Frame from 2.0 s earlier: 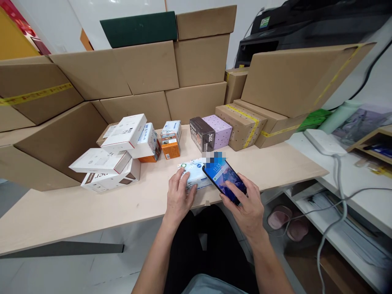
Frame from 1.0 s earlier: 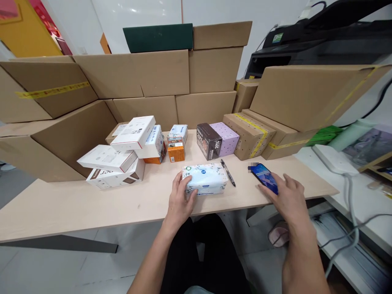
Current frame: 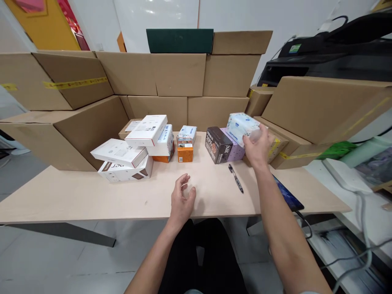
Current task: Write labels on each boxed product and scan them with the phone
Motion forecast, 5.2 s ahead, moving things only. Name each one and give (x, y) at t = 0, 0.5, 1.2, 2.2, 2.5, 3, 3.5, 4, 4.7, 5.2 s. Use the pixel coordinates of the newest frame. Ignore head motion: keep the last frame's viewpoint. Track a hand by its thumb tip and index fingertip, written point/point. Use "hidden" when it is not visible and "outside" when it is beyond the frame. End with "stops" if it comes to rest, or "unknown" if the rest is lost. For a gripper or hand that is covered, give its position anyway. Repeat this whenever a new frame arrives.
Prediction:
orange printed box: (185, 151) (184, 149) (193, 172) (201, 177) (198, 179) (195, 177) (199, 178) (190, 184) (197, 180) (198, 182)
black pen: (236, 178) (236, 178) (236, 178) (236, 178) (236, 178) (236, 178) (236, 178) (236, 178) (242, 169) (213, 164)
left hand: (192, 188)/(188, 176) (189, 187)/(185, 176) (192, 183)/(184, 173) (198, 193)/(184, 170) (195, 191)/(183, 172) (201, 193)/(177, 172) (198, 196)/(179, 171) (197, 194)/(173, 175) (201, 192)/(182, 170) (203, 194)/(185, 169)
right hand: (247, 136)/(263, 124) (177, 151)/(186, 142) (207, 179)/(204, 169) (212, 176)/(207, 167) (211, 182)/(206, 168) (198, 189)/(210, 162) (216, 170)/(206, 169) (216, 171)/(214, 175) (234, 171)/(237, 173) (201, 165)/(202, 169)

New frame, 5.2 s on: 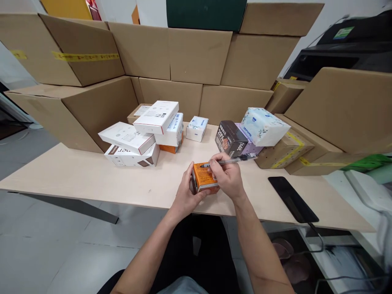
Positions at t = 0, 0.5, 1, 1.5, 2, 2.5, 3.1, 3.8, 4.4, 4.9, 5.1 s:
black smartphone: (292, 199) (292, 199) (292, 199) (292, 199) (292, 199) (295, 198) (293, 198) (244, 204) (237, 198) (256, 193) (268, 191)
black pen: (228, 161) (221, 162) (218, 164) (247, 164) (241, 177) (236, 180) stops
right hand: (213, 160)/(212, 164) (207, 162)/(207, 168) (206, 163)/(206, 169) (232, 156)/(228, 160) (233, 182)/(240, 187) (262, 187)/(278, 182) (281, 199)/(303, 189) (237, 214)/(251, 205) (232, 211)/(237, 200) (248, 204)/(260, 190) (262, 197)/(273, 185)

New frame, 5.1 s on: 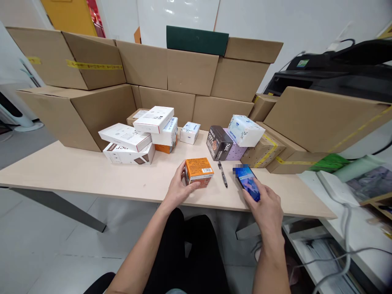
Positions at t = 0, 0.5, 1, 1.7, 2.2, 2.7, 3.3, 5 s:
orange printed box: (198, 173) (196, 173) (195, 173) (278, 132) stops
white and blue tissue pack: (190, 132) (190, 132) (190, 132) (190, 132) (190, 130) (196, 155) (195, 161) (196, 159)
right hand: (245, 189)/(254, 179) (247, 188)/(255, 180) (202, 182)/(210, 165) (275, 131)/(301, 123) (178, 138)/(180, 129) (189, 166)/(187, 161) (202, 168)/(200, 160) (206, 173)/(207, 163)

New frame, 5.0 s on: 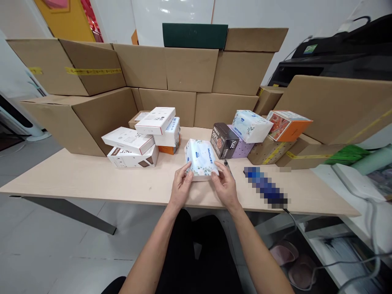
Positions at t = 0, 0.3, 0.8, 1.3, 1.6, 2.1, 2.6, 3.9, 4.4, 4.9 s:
black pen: (227, 165) (227, 165) (227, 165) (227, 165) (227, 165) (226, 170) (258, 161) (219, 160) (233, 173) (232, 176)
white and blue tissue pack: (201, 159) (201, 162) (198, 168) (199, 168) (200, 168) (201, 169) (208, 169) (204, 170) (207, 170) (208, 169)
left hand: (191, 172)/(191, 163) (196, 177)/(202, 170) (183, 177)/(175, 163) (185, 178)/(176, 161) (183, 178)/(178, 164) (188, 176)/(189, 165) (197, 180)/(198, 169) stops
right hand: (213, 173)/(213, 162) (202, 179)/(213, 161) (214, 172)/(214, 161) (207, 180)/(214, 160) (221, 168)/(215, 165) (228, 171)/(234, 172) (245, 160)/(248, 164) (212, 160)/(212, 167) (230, 175)/(235, 181) (246, 180)/(260, 172)

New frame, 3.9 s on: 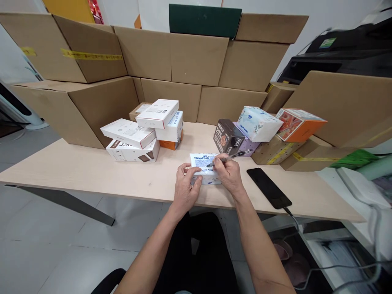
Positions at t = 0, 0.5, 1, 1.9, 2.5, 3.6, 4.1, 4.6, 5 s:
black smartphone: (268, 188) (268, 188) (269, 185) (264, 190) (229, 187) (263, 186) (265, 188) (269, 193) (269, 193)
black pen: (225, 159) (237, 172) (234, 174) stops
white and blue tissue pack: (207, 168) (210, 168) (212, 167) (211, 168) (205, 167) (211, 168) (211, 169) (205, 156) (209, 144)
left hand: (199, 177)/(201, 171) (199, 177)/(200, 169) (199, 176)/(200, 170) (200, 176)/(200, 169) (199, 176)/(200, 170) (199, 176)/(200, 169) (195, 174)/(197, 166) (191, 174)/(186, 160) (191, 176)/(188, 163)
right hand: (217, 158)/(215, 165) (233, 174)/(237, 181) (249, 180)/(264, 172) (254, 195)/(275, 180) (220, 196)/(227, 184) (258, 192)/(269, 182) (249, 189)/(258, 172) (210, 163)/(211, 148) (200, 143)/(209, 138)

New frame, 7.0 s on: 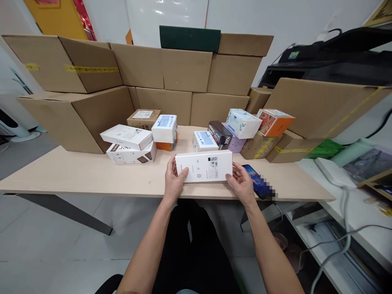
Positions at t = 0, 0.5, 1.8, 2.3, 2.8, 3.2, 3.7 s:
black pen: hidden hidden (242, 156) (248, 162) (235, 157) (224, 154) (217, 158)
white power bank box: (203, 167) (200, 168) (206, 174) (210, 174) (206, 179) stops
left hand: (187, 166)/(176, 154) (181, 169)/(173, 154) (199, 185)/(198, 169) (184, 156)/(186, 169) (188, 159)/(186, 166) (193, 166)/(195, 170) (192, 168)/(196, 174)
right hand: (227, 174)/(230, 163) (222, 177)/(223, 169) (234, 155)/(231, 155) (243, 157)/(238, 155) unknown

